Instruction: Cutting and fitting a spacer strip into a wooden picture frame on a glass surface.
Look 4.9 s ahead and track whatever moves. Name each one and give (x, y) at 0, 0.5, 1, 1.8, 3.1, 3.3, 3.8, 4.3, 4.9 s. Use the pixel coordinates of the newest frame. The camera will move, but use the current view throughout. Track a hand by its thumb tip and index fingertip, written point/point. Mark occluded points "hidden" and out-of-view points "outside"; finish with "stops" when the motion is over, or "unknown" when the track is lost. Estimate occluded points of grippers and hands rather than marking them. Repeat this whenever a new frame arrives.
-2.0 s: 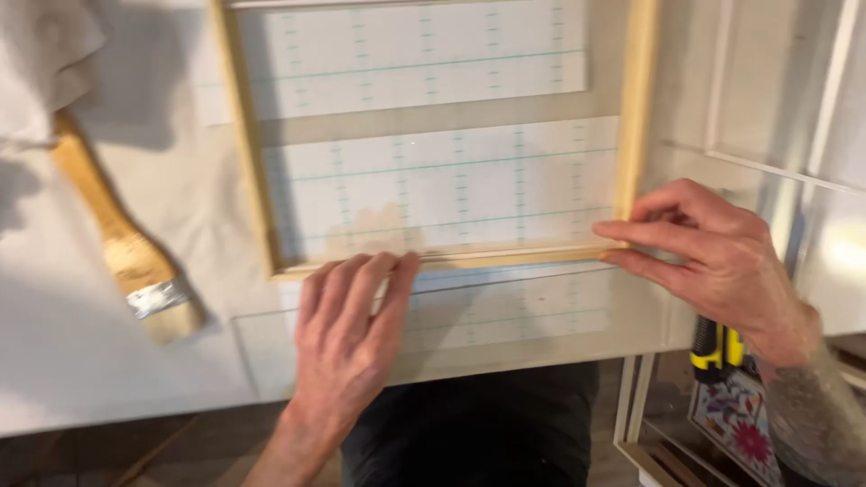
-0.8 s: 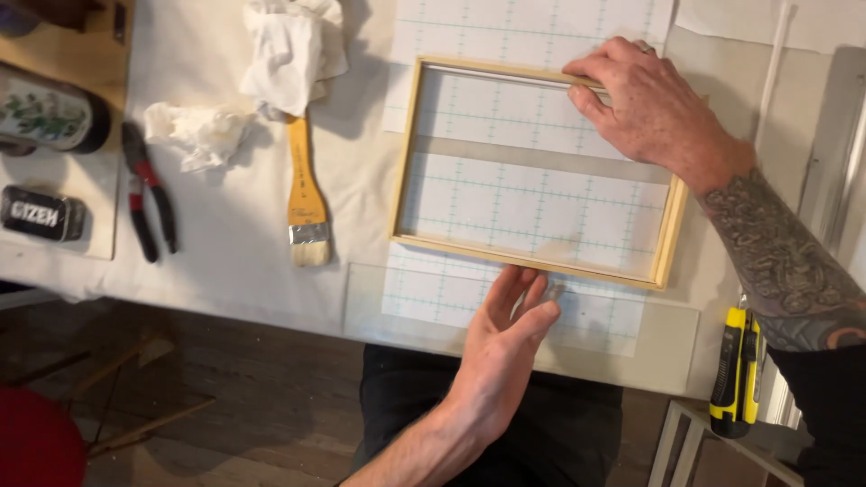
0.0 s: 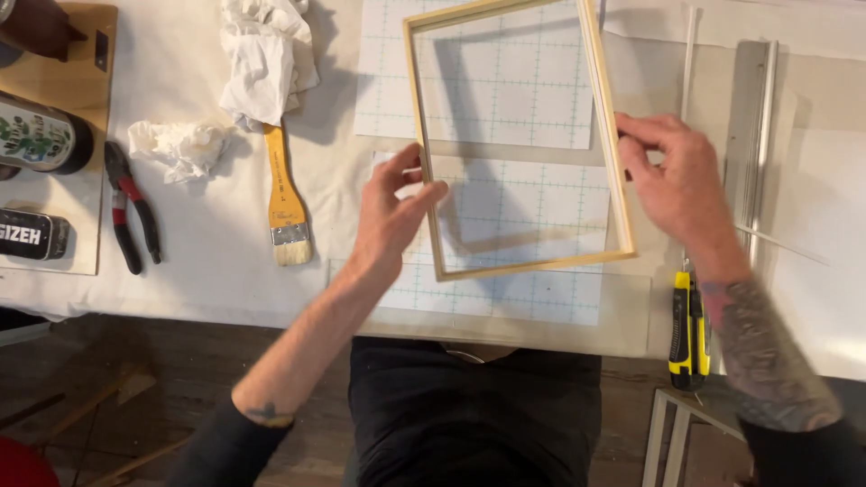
wooden picture frame: (517, 133) (519, 134) (516, 182) stops
thin white spacer strip: (765, 237) (765, 237) (765, 237) (779, 263) (565, 337) (562, 330) (527, 353) (453, 391) (473, 417)
left hand: (442, 189)/(420, 147) (436, 163)/(431, 125) (427, 164)/(418, 122) (477, 352)/(483, 337) (502, 337)/(510, 325) (493, 333)/(502, 322) (492, 361)/(497, 350) (410, 389)/(416, 382) (452, 412)/(461, 402)
right hand: (619, 146)/(609, 126) (612, 167)/(609, 143) (699, 162)/(698, 144) (807, 292)/(812, 281) (661, 359)/(677, 324) (651, 343)/(665, 319) (541, 371)/(541, 325) (557, 422)/(561, 406) (477, 427)/(479, 406)

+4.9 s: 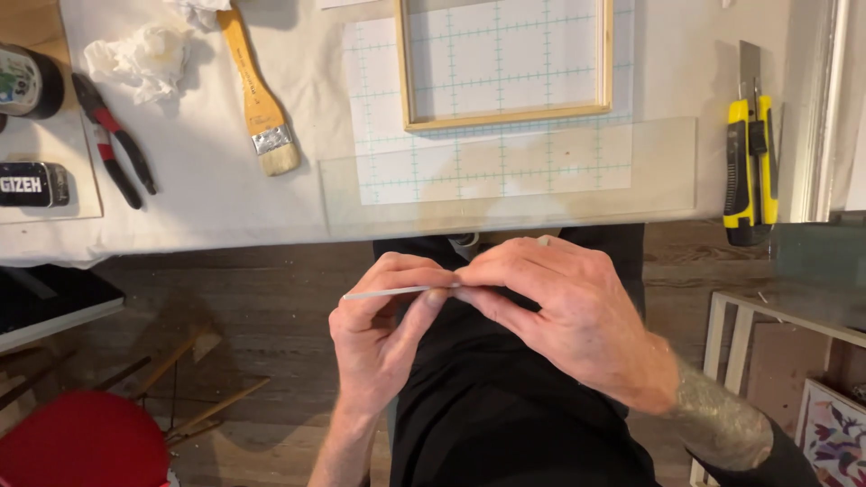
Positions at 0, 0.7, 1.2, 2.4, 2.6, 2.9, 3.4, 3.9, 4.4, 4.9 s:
thin white spacer strip: (457, 285) (462, 292) (479, 294) (472, 298) (487, 293) (447, 274) (499, 287) (522, 280) (483, 277) (500, 278)
left hand: (444, 290)/(451, 278) (435, 283)/(446, 278) (456, 287)/(467, 279) (445, 284)/(460, 278) (467, 283)/(476, 276) (418, 259)/(429, 249) (489, 287)/(497, 274) (364, 228)/(382, 226) (463, 268)/(471, 256) (473, 267)/(481, 258)
right hand: (468, 299)/(465, 274) (562, 314)/(553, 286) (526, 313)/(521, 295) (536, 297)/(532, 296) (499, 304)/(501, 285) (533, 329)/(538, 318) (509, 304)/(516, 277) (533, 295)/(528, 286) (505, 294)/(507, 274) (585, 291)/(590, 254)

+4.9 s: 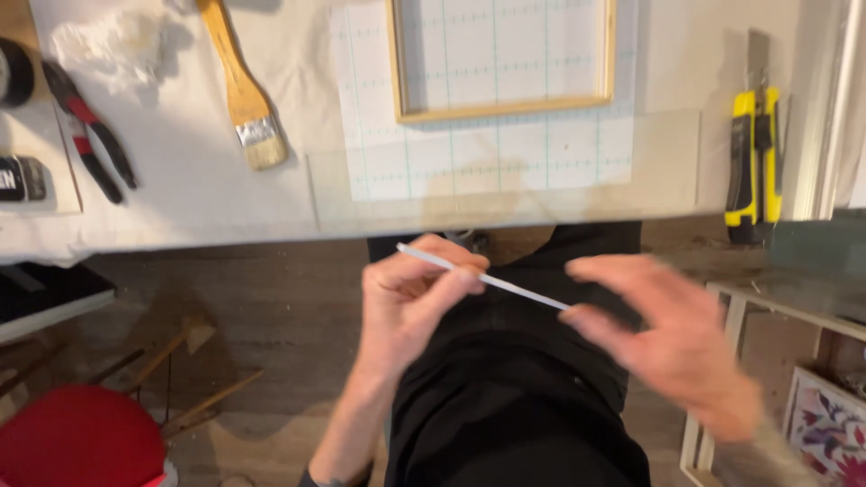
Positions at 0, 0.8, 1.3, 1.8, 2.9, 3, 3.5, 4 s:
thin white spacer strip: (495, 281) (526, 229) (570, 200) (601, 180) (581, 145) (549, 157) (526, 127) (481, 136)
left hand: (468, 272)/(476, 263) (463, 212)/(471, 214) (385, 204)/(380, 186) (460, 175)/(465, 124) (535, 151)/(541, 117) (511, 161)/(520, 131) (502, 148)/(512, 109) (557, 146)/(572, 113)
right hand: (583, 297)/(589, 259) (638, 248)/(645, 227) unknown

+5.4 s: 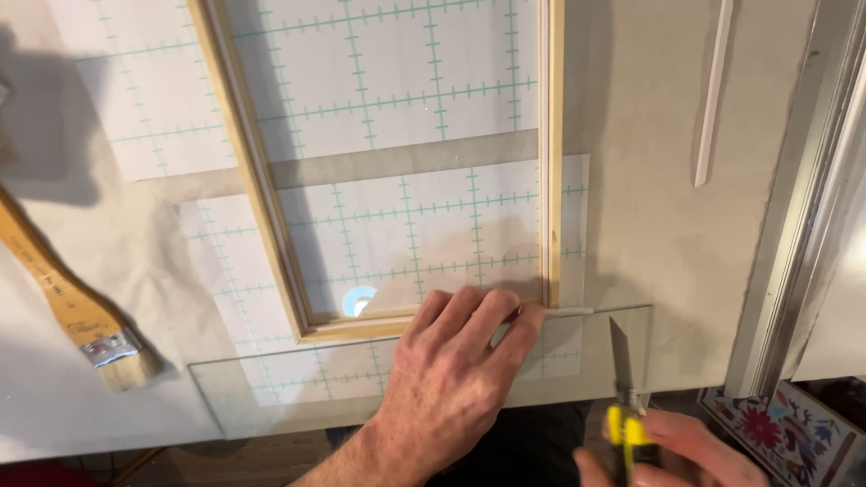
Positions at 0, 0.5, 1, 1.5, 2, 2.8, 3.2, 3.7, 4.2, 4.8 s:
thin white spacer strip: (403, 319) (402, 317) (402, 315) (406, 312) (403, 316) (391, 322) (404, 351) (446, 429) (452, 426) (452, 425)
yellow and black utility knife: hidden (565, 412) (561, 408) (568, 411) (564, 405) (570, 427) outside outside outside (594, 479)
left hand: (509, 348)/(531, 308) (511, 345)/(523, 311) (512, 339)/(524, 310) (518, 340)/(527, 311) (516, 340)/(526, 312) (503, 336)/(515, 310) (528, 348)/(535, 334) (540, 435)/(562, 422) (537, 427)/(560, 411) (547, 416)/(565, 407)

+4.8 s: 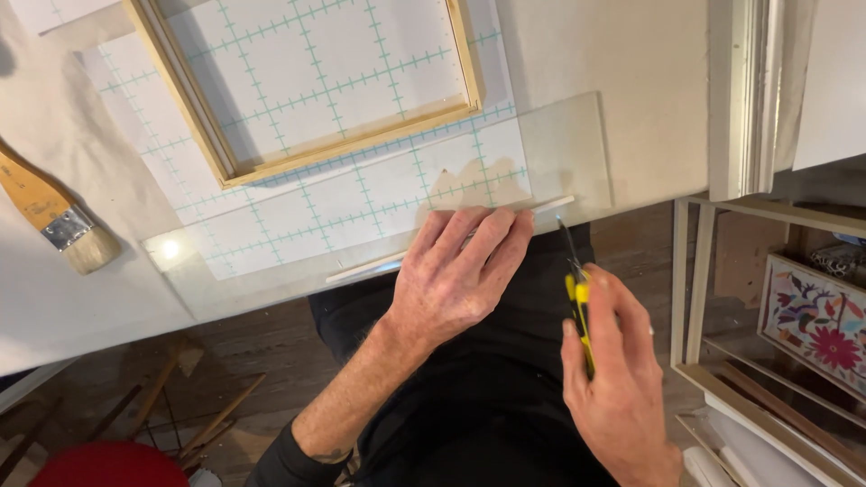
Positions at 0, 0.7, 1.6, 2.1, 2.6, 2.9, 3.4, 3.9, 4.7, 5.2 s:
thin white spacer strip: (409, 256) (406, 252) (408, 250) (410, 249) (412, 251) (411, 251) (411, 253) (394, 275) outside outside
yellow and black utility knife: (582, 308) (552, 281) (554, 283) (554, 284) (553, 285) (554, 286) (554, 282) (577, 300) (357, 368) (323, 379)
left hand: (509, 237)/(520, 215) (507, 245)/(521, 211) (506, 248)/(518, 213) (512, 254)/(523, 212) (511, 255)/(524, 211) (511, 255)/(527, 214) (513, 254)/(527, 212) (495, 272)/(510, 237) (347, 486)/(331, 473) outside/(331, 473)
right hand: (568, 325)/(593, 271) (547, 309)/(557, 249) (548, 309)/(557, 248) (546, 308)/(561, 250) (545, 311)/(560, 253) (544, 312)/(560, 255) (542, 311)/(561, 255) (557, 305)/(595, 244) (361, 377)/(339, 353) (325, 388)/(301, 366)

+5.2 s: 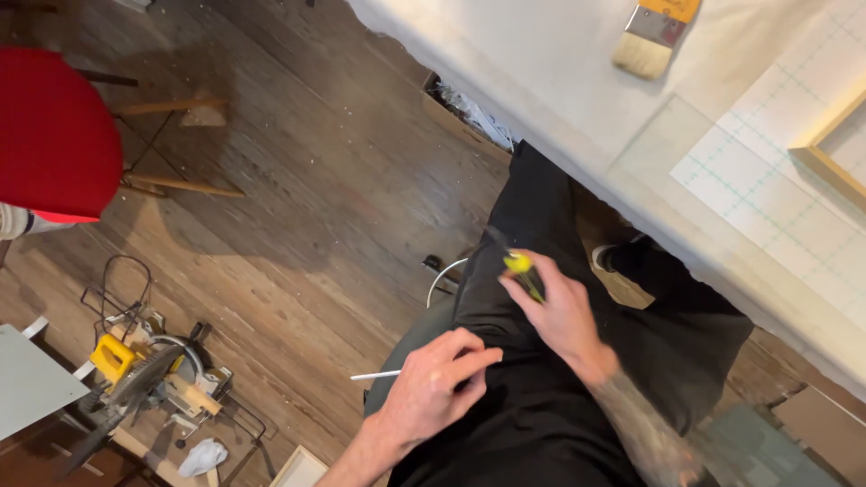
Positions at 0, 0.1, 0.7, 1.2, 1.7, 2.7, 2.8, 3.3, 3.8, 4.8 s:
thin white spacer strip: (399, 373) (412, 354) (608, 351) (688, 393) (698, 407) (693, 405) (693, 405) (686, 405) (692, 408) (698, 413)
yellow and black utility knife: (524, 273) (568, 288) (700, 359) (760, 413) (778, 440) (772, 436) (773, 436) (769, 433) (773, 437) (777, 441)
left hand: (480, 378)/(497, 351) (496, 357)/(511, 334) (651, 322)/(669, 307) (730, 360)/(751, 340) (743, 376)/(767, 360) (735, 375)/(754, 359) (733, 375)/(753, 359) (731, 374)/(752, 359) (731, 374)/(752, 359) (739, 380)/(761, 364)
right hand: (510, 279)/(521, 245) (552, 299)/(563, 263) (686, 343)/(683, 330) (744, 379)/(729, 382) (752, 392)/(736, 396) (745, 393)/(728, 392) (745, 393)/(726, 391) (735, 392)/(727, 387) (740, 391)/(729, 381) (746, 395)/(735, 389)

